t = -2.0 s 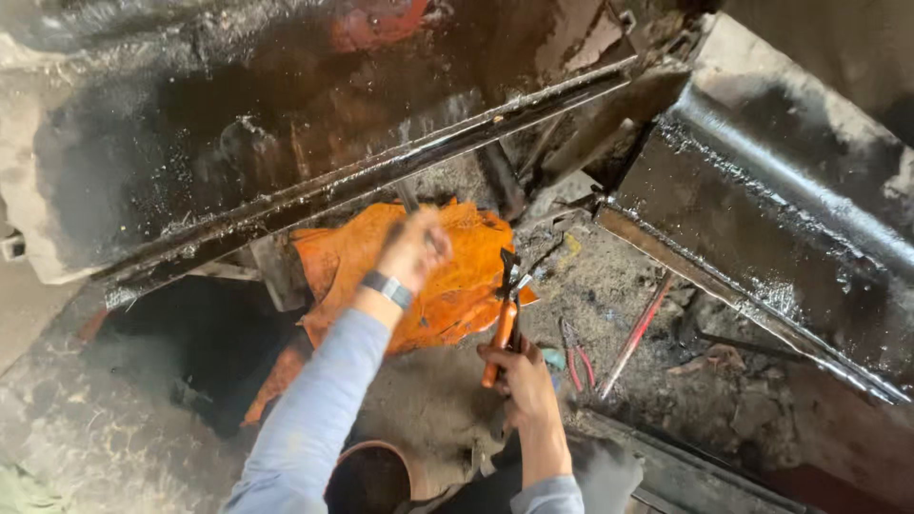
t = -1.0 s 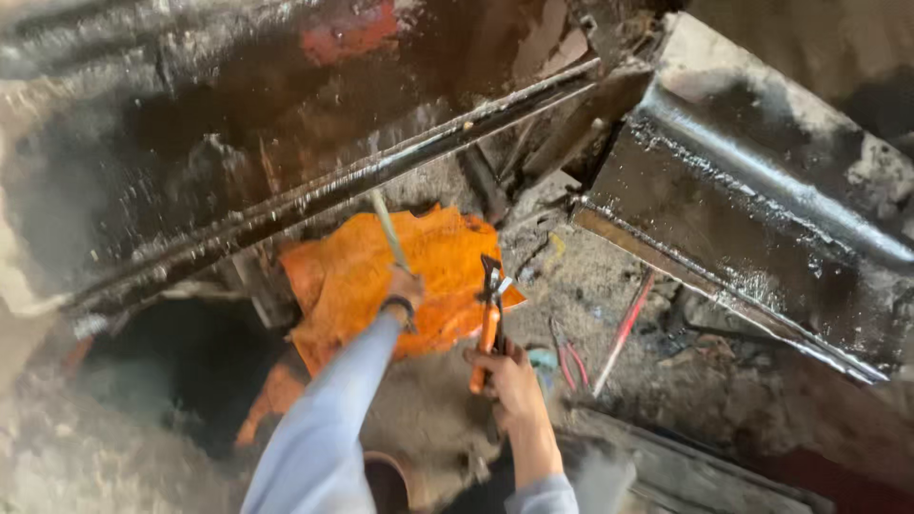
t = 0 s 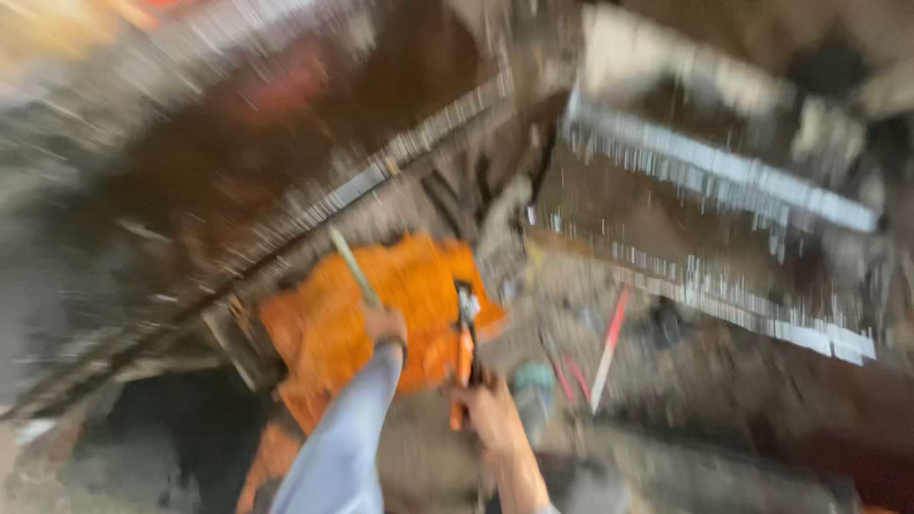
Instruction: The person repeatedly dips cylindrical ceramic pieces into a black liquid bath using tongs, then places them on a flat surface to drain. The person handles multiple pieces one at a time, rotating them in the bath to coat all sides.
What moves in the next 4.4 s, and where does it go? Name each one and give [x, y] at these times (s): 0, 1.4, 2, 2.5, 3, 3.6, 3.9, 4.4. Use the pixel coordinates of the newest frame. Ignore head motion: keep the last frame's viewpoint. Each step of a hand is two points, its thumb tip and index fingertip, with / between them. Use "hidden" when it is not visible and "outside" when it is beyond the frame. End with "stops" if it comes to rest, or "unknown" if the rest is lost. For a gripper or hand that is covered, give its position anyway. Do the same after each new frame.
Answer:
orange-handled pliers: [464, 364] [520, 419] outside outside outside outside outside outside
dark metal tongs: [468, 321] [524, 352] outside outside outside outside outside outside
long knife: [360, 278] hidden outside stops
left hand: [387, 295]/[369, 289] [407, 297]/[401, 301] outside outside outside outside outside outside
right hand: [447, 382]/[454, 374] [492, 422]/[505, 402] outside outside outside outside outside outside

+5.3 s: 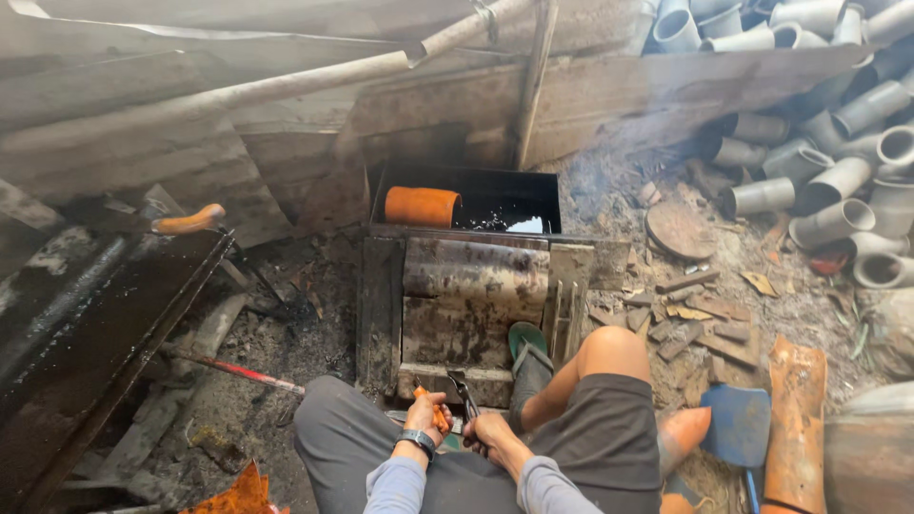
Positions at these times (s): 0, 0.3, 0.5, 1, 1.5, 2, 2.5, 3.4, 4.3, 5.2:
orange-handled pliers: [431, 407] [431, 403] [435, 403] [437, 271] [497, 256] [494, 251] [491, 248] stops
dark metal tongs: [467, 400] [469, 397] [477, 391] [499, 229] [486, 205] [475, 204] [483, 218] [479, 202] [476, 203] [484, 192]
left hand: [444, 389]/[441, 395] [442, 388]/[442, 395] [444, 387]/[444, 394] [450, 264]/[450, 268] [507, 250]/[508, 251] [505, 243]/[505, 247] [501, 240]/[501, 242] stops
right hand: [464, 426]/[462, 429] [468, 425]/[467, 427] [471, 412]/[471, 408] [508, 248]/[503, 258] [491, 210]/[490, 222] [480, 207]/[482, 218] [502, 226]/[506, 226] [491, 211]/[495, 213] [484, 215]/[484, 225] [510, 198]/[502, 189]

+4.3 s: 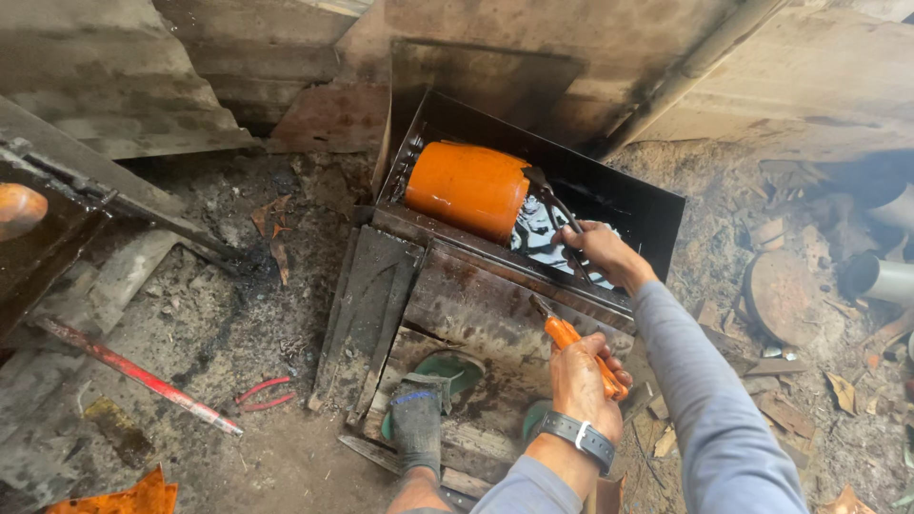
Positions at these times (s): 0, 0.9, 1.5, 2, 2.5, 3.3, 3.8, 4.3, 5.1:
dark metal tongs: [557, 204] [583, 198] [573, 173] [612, 223] [615, 240] [631, 261] [662, 249] [617, 201] [579, 194]
orange split cylindrical piece: [467, 190] [484, 196] [482, 193] [510, 197] [523, 205] [550, 206] [549, 205] [528, 202] [510, 198]
right hand: [567, 232]/[558, 245] [629, 232]/[616, 205] [591, 195]/[604, 182] [643, 257]/[652, 250] [641, 266]/[653, 263] [654, 296]/[668, 297] [702, 276]/[707, 273] [636, 213]/[649, 210] [602, 216]/[604, 212]

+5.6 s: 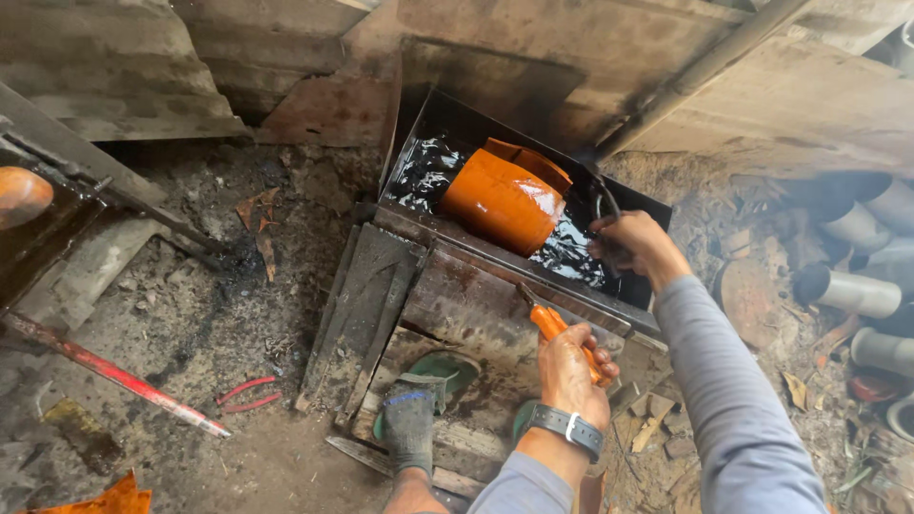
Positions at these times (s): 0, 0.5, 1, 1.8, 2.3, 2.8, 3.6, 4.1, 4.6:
orange-handled pliers: [558, 330] [560, 330] [563, 328] [535, 313] [549, 315] [550, 315] [547, 318] [532, 315] [534, 317]
dark metal tongs: [603, 200] [595, 232] [588, 230] [560, 226] [552, 250] [552, 241] [566, 177] [537, 234] [549, 196]
orange split cylindrical piece: [507, 196] [507, 196] [500, 192] [481, 192] [485, 187] [480, 186] [497, 201] [483, 207] [487, 198]
left hand: [585, 329]/[571, 326] [587, 328]/[578, 331] [589, 328]/[581, 332] [558, 307]/[554, 313] [572, 310]/[567, 316] [575, 313]/[570, 318] [572, 313]/[566, 318] [557, 308]/[552, 316] [559, 313]/[553, 318]
right hand: [605, 227]/[594, 226] [611, 264]/[603, 263] [600, 262]/[592, 263] [607, 268]/[592, 260] [596, 282]/[579, 272] [607, 273]/[586, 257] [594, 214]/[588, 200] [560, 261]/[563, 259] [567, 222]/[569, 220]

